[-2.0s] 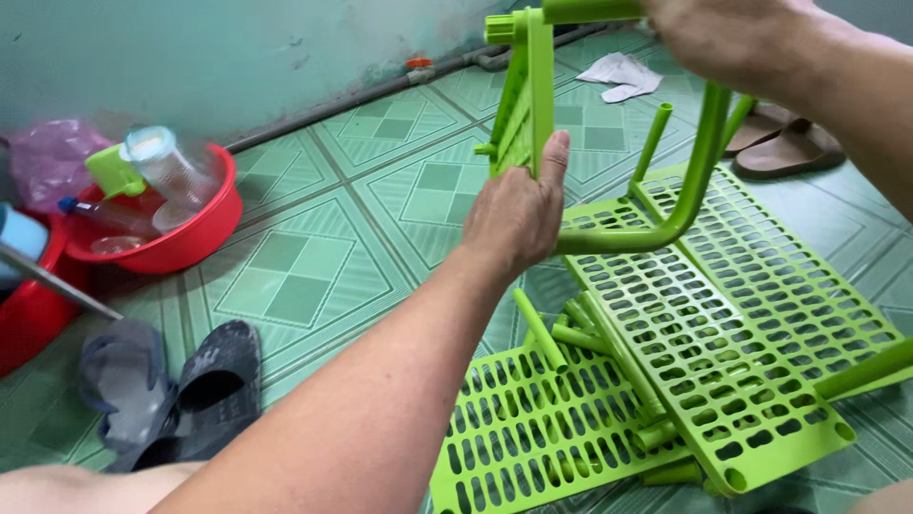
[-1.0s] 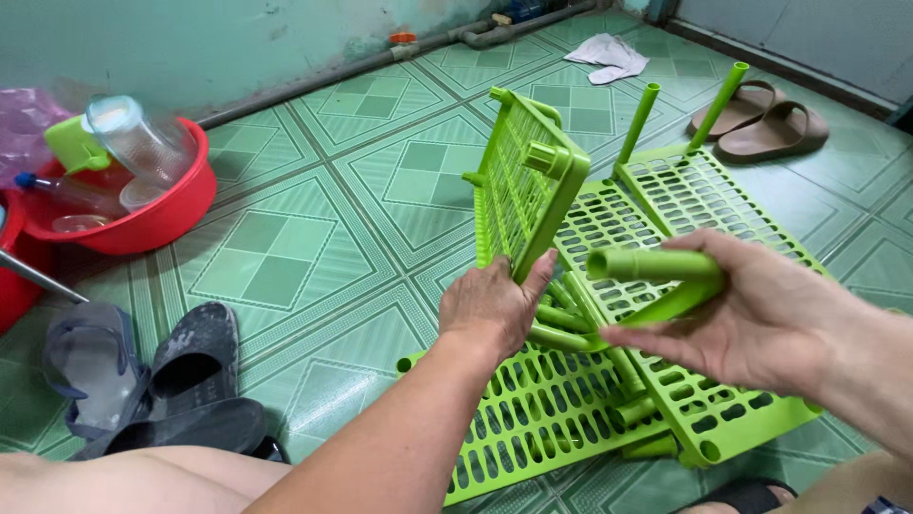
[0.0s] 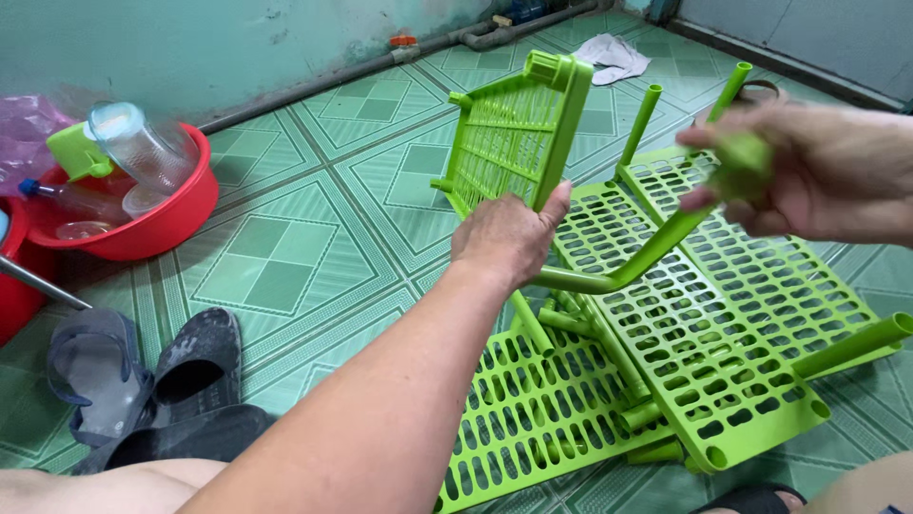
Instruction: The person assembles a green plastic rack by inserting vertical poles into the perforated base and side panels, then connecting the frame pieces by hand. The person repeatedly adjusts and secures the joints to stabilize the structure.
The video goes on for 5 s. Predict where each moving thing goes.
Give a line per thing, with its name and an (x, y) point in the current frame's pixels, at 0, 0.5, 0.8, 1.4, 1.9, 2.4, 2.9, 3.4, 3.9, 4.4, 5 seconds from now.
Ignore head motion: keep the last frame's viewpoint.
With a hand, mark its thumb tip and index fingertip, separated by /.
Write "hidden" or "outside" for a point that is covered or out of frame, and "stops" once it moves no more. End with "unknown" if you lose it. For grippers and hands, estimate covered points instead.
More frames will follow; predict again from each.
green perforated shelf panel with rail: (514, 146) (479, 111) (478, 101) (481, 92) (503, 127) (517, 123) (513, 118) (494, 128) (500, 135) (528, 127) (496, 95)
green U-shaped handle tube: (679, 228) (667, 87) (665, 94) (653, 95) (686, 131) (697, 160) (697, 135) (683, 79) (678, 143) (696, 192) (669, 95)
left hand: (567, 183)/(519, 233) (536, 139)/(516, 201) (524, 139)/(491, 161) (501, 134)/(484, 76) (526, 180)/(507, 103) (528, 167)/(525, 109) (545, 137)/(535, 107) (515, 164)/(492, 202) (524, 170)/(508, 201) (564, 182)/(531, 207) (517, 131)/(499, 170)
right hand: (737, 135)/(701, 136) (575, 269)/(572, 217) (541, 255)/(575, 242) (543, 251)/(566, 245) (541, 328)/(546, 322) (522, 298)/(518, 300) (516, 289)/(518, 277) (542, 201)/(566, 201) (680, 55)/(700, 51) (618, 146)/(649, 148) outside/(672, 24)

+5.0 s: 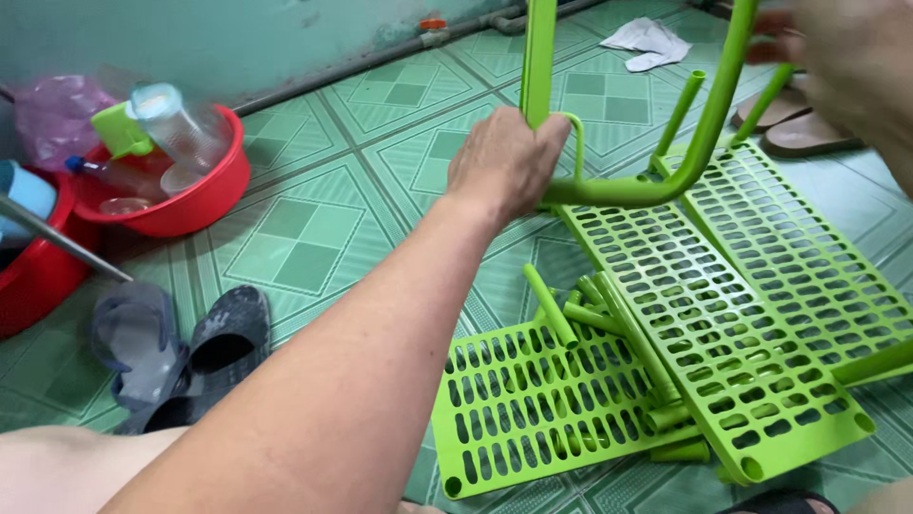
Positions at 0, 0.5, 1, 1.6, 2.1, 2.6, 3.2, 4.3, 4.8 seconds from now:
green perforated shelf panel with rail: (536, 83) (525, 73) (553, 97) (557, 57) (557, 28) (550, 22) (525, 31) (528, 64) (512, 94)
green U-shaped handle tube: (723, 86) (713, 62) (756, 87) (771, 58) (776, 26) (762, 24) (728, 36) (714, 108) (703, 104)
left hand: (557, 121)/(534, 161) (560, 93)/(538, 145) (580, 111)/(547, 178) (582, 58)/(550, 107) (578, 26)/(543, 78) (578, 9)/(542, 83) (553, 66)/(535, 95) (552, 105)/(524, 138) (548, 130)/(528, 170)
right hand: outside/(728, 10) (585, 219)/(595, 178) (556, 253)/(558, 258) (571, 183)/(576, 181) (576, 156)/(576, 152) (579, 146)/(586, 138) (562, 162)/(569, 151) unknown

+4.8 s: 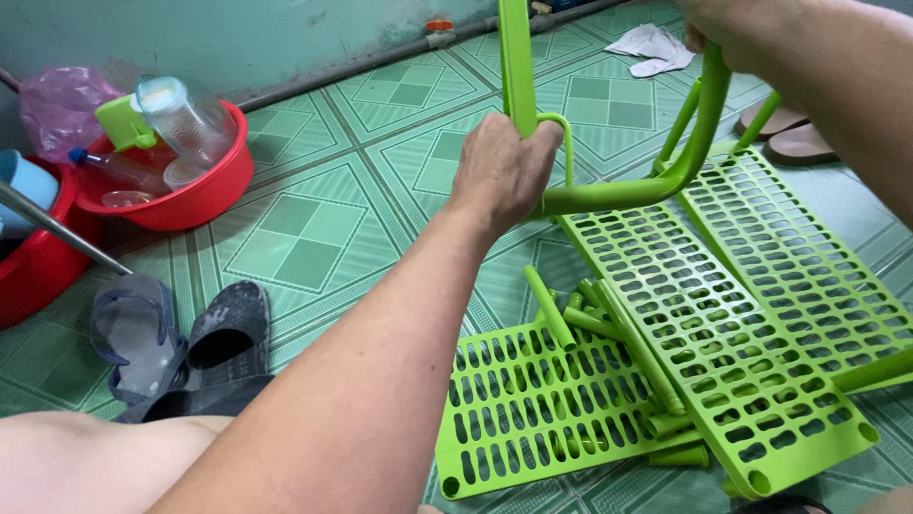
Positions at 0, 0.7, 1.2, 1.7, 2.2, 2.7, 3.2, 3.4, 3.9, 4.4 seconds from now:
green perforated shelf panel with rail: (519, 89) (517, 73) (530, 140) (502, 224) (495, 226) (491, 241) (433, 255) (417, 282) (426, 295) (556, 275)
green U-shaped handle tube: (710, 103) (716, 81) (728, 184) (630, 311) (681, 244) (625, 227) (760, 313) (738, 309) stops
left hand: (555, 126)/(533, 166) (543, 110)/(522, 149) (580, 219)/(537, 212) (438, 220)/(463, 254) (530, 290)/(514, 290) (555, 192)/(535, 164) (622, 208)/(588, 206) (632, 207)/(582, 231) (638, 207)/(590, 247) (659, 172)/(602, 189)
right hand: (701, 23)/(713, 50) outside/(715, 28) (647, 224)/(619, 250) (635, 252)/(638, 260) (631, 176)/(614, 171) (630, 276)/(610, 272) (654, 222)/(635, 235) (648, 232)/(632, 236) (638, 250)/(632, 258) (634, 249)/(630, 257)

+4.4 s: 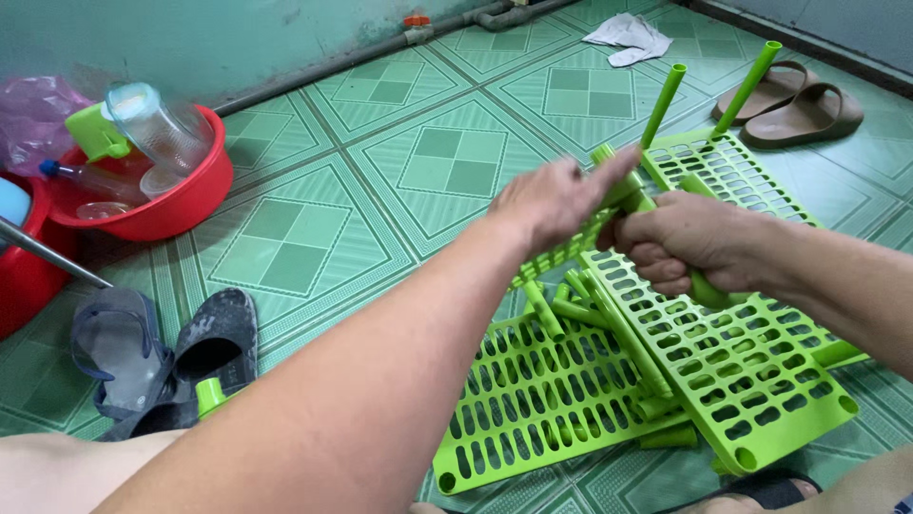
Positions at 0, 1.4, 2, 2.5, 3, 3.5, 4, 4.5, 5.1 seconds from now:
green perforated shelf panel with rail: (539, 266) (511, 237) (503, 275) (497, 285) (403, 285) (484, 308) (488, 301) (473, 304) (482, 306)
green U-shaped handle tube: (710, 294) (676, 292) (704, 284) (694, 300) (698, 256) (683, 317) (683, 288) (701, 298) (638, 235)
left hand: (636, 160)/(582, 178) (586, 70)/(576, 94) (569, 235)/(596, 140) (564, 236)/(580, 129) (570, 251)/(557, 202) (559, 255)/(539, 240) (555, 258)/(535, 236) (552, 253)/(533, 243) (560, 265)/(541, 251)
right hand: (615, 237)/(611, 245) (563, 233)/(561, 238) (580, 234)/(602, 239) (577, 238)/(591, 246) (579, 240)/(593, 257) (582, 249)/(611, 265) (570, 248)/(602, 266) (589, 262)/(601, 268) (604, 264)/(606, 269)

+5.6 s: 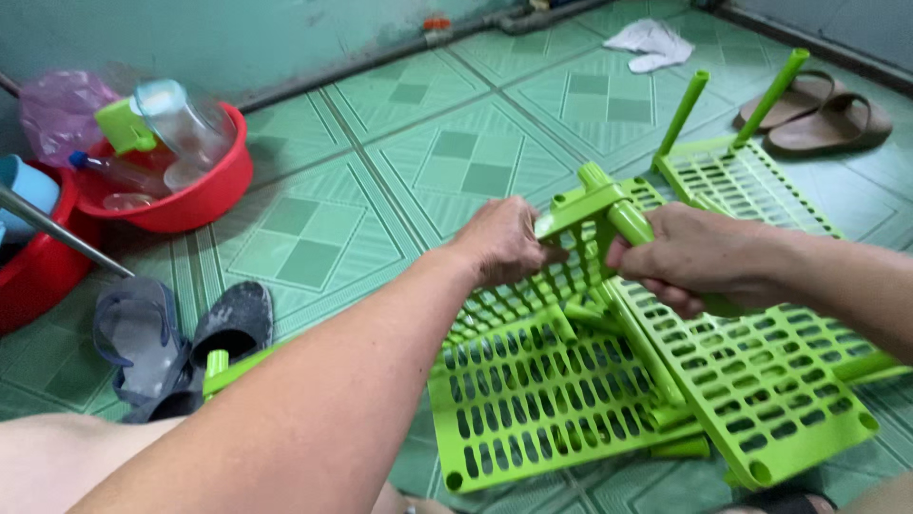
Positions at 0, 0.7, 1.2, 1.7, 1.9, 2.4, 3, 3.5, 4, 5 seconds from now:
green perforated shelf panel with rail: (482, 310) (498, 309) (523, 302) (407, 295) (400, 313) (384, 308) (409, 305) (399, 312) (399, 324) (411, 323)
green U-shaped handle tube: (725, 304) (689, 325) (708, 320) (720, 338) (732, 370) (723, 354) (836, 276) (836, 276) (772, 352) (824, 303)
left hand: (568, 260)/(542, 252) (562, 274)/(541, 231) (601, 246)/(581, 158) (592, 246)/(578, 166) (597, 260)/(590, 183) (583, 264)/(586, 184) (579, 248)/(572, 191) (576, 252)/(568, 190) (583, 280)/(586, 207) (562, 241)/(569, 199)
right hand: (609, 261)/(620, 272) (592, 272)/(594, 275) (601, 272)/(614, 276) (603, 285)/(609, 290) (600, 277)/(601, 299) (603, 285)/(613, 286) (589, 265)/(602, 275) (594, 251)/(606, 279) (605, 286)/(596, 299) (599, 268)/(623, 262)

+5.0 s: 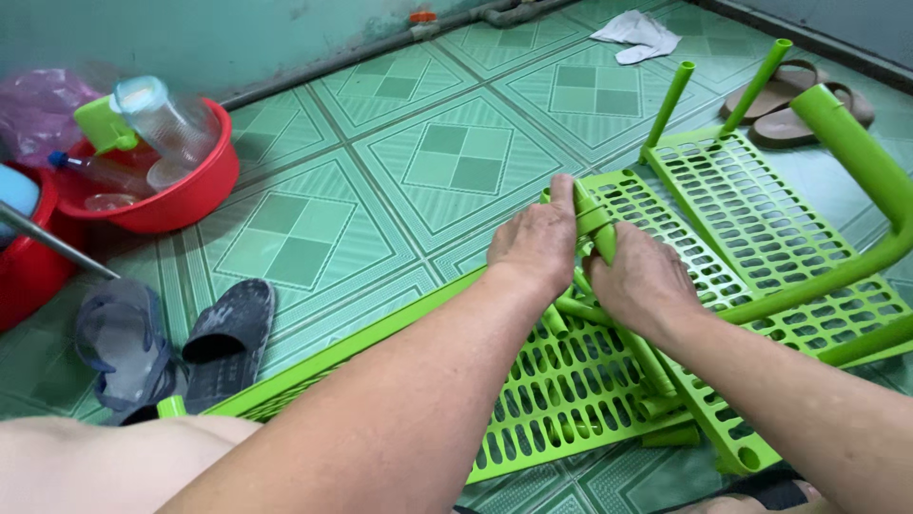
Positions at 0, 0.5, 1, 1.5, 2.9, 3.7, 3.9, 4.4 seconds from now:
green perforated shelf panel with rail: (399, 323) (387, 316) (386, 316) (368, 325) (398, 334) (400, 340) (393, 334) (379, 331)
green U-shaped handle tube: (806, 293) (824, 276) (718, 332) (725, 345) (834, 296) (823, 306) (725, 348) (706, 348)
left hand: (549, 237)/(555, 195) (560, 252)/(557, 198) (568, 252)/(562, 192) (576, 285)/(591, 181) (569, 240)/(569, 201) (582, 266)/(573, 204) (584, 270)/(576, 200) (569, 255)/(568, 194)
right hand: (586, 263)/(610, 257) (579, 265)/(608, 272) (581, 254)/(590, 275) (590, 282)/(588, 295) (582, 275)/(600, 285) (593, 279)/(612, 294) (593, 281)/(628, 283) (582, 272)/(602, 283)

